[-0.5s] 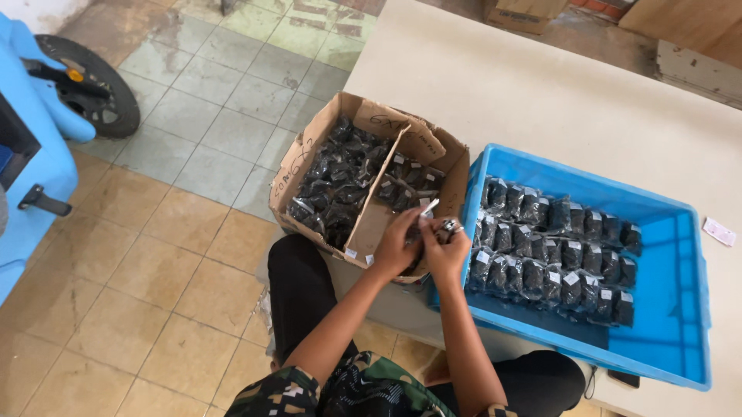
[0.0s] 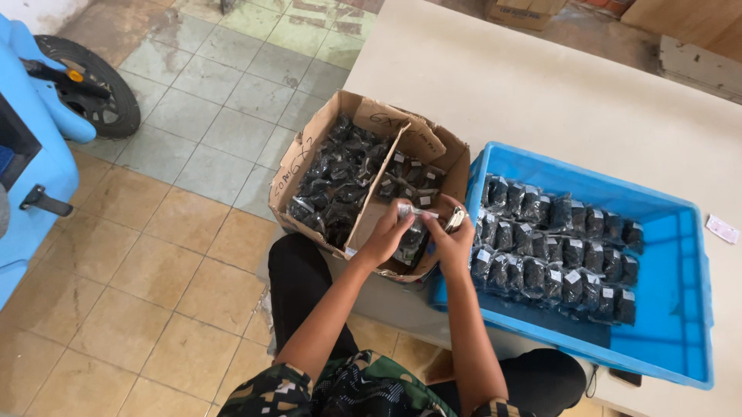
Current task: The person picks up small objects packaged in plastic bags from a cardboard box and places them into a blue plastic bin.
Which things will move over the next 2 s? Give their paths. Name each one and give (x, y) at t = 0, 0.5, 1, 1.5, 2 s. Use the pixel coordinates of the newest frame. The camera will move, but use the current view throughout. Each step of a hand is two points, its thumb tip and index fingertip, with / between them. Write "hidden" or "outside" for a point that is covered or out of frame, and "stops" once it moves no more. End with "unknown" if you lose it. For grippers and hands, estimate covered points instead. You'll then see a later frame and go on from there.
small metal stapler: (454, 220) (446, 220) (421, 231) stops
right hand: (425, 221)/(445, 201) (436, 226)/(447, 217) (412, 235)/(422, 226) (419, 237)/(428, 226) (419, 232)/(428, 219)

